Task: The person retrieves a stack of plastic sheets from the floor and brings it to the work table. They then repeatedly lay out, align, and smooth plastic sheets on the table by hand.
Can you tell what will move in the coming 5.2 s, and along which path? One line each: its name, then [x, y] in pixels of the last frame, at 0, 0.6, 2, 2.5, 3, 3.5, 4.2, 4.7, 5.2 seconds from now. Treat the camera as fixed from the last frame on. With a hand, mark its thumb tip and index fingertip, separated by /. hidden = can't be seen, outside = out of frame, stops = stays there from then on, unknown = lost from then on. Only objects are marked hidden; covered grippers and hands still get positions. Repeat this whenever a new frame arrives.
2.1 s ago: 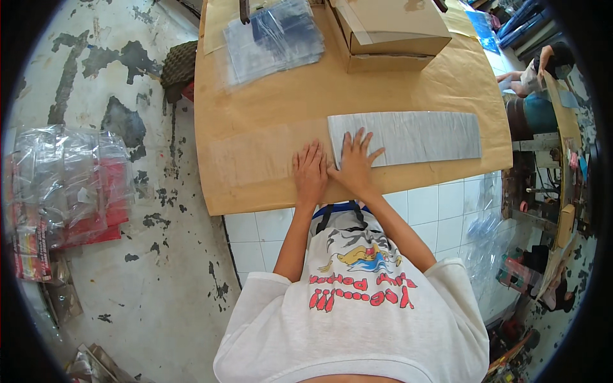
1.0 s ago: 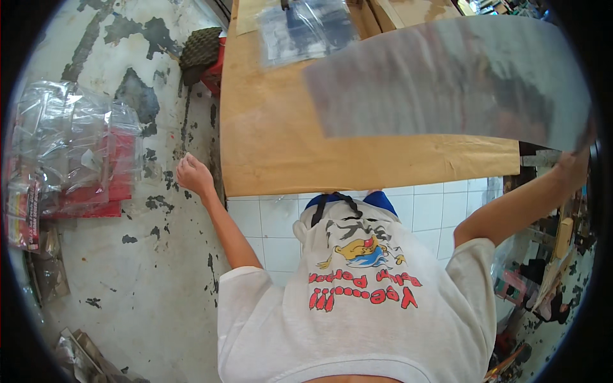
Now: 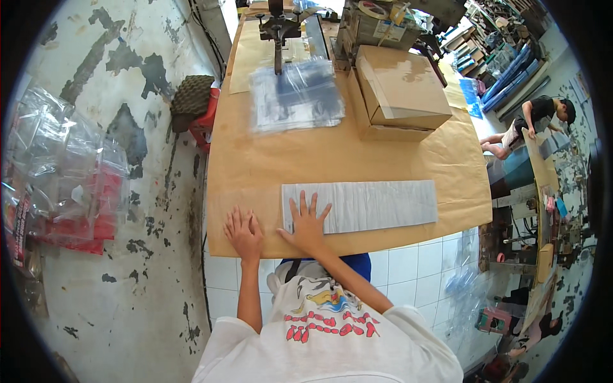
silvery stack of long plastic sheets: [361, 206] [370, 202] [375, 206] [379, 204] [378, 203] [406, 193] [395, 207] [377, 212] [373, 209]
long clear plastic sheet: [249, 209] [259, 209] [259, 207] [261, 198] [260, 203] [291, 209] [264, 225] [262, 225] [260, 217]
left hand: [254, 219]/[250, 211] [269, 215]/[253, 207] [248, 217]/[240, 207] [263, 213]/[252, 203] [283, 209]/[270, 196] [297, 210]/[282, 195] [245, 214]/[240, 205] [279, 231]/[261, 216] [264, 221]/[251, 220]
right hand: [286, 230]/[300, 198] [323, 219]/[319, 202] [404, 209]/[419, 206] [304, 223]/[322, 191] [305, 216]/[317, 191] [404, 192]/[408, 186] [484, 191]/[486, 186] [389, 214]/[406, 208] [309, 241]/[333, 212]

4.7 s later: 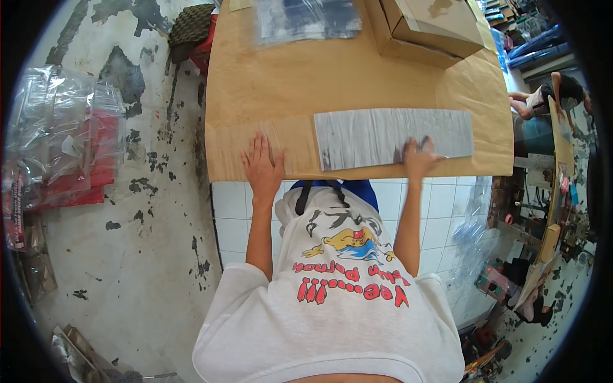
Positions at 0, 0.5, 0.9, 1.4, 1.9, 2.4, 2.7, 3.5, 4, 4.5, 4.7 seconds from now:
silvery stack of long plastic sheets: [395, 137] [391, 131] [390, 136] [412, 124] [414, 128] [416, 131] [397, 131] [499, 100] [443, 115] [432, 108] [433, 110]
long clear plastic sheet: [266, 146] [265, 139] [263, 139] [289, 134] [271, 119] [275, 138] [269, 141] [294, 124] [292, 92] [284, 87] [291, 84]
left hand: [285, 152]/[264, 136] [267, 141]/[253, 141] [269, 139]/[255, 140] [259, 134]/[246, 126] [178, 138]/[174, 132] [276, 139]/[260, 122] [274, 137]/[260, 120] [205, 137]/[195, 129] [240, 123]/[220, 112] [278, 89]/[263, 75] [281, 85]/[260, 68]
right hand: [408, 140]/[426, 137] [318, 163]/[346, 131] [314, 150]/[332, 122] [375, 110]/[377, 98] unknown

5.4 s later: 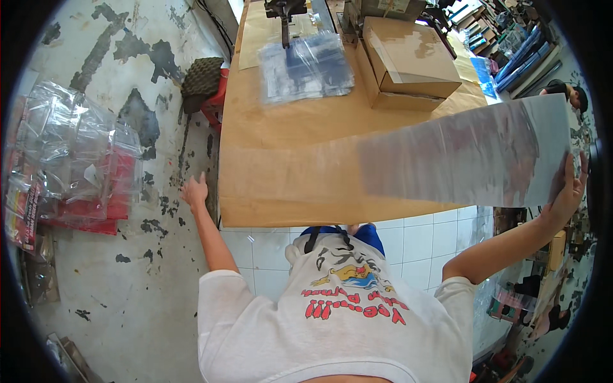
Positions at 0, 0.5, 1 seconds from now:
silvery stack of long plastic sheets: [465, 158] [421, 164] [420, 171]
long clear plastic sheet: [283, 174] [286, 183] [295, 172]
left hand: [209, 174]/[196, 174] [315, 187]/[304, 166] [257, 173]/[244, 162]
right hand: [567, 155]/[570, 148] [499, 141]/[499, 147] [398, 170]/[408, 162]

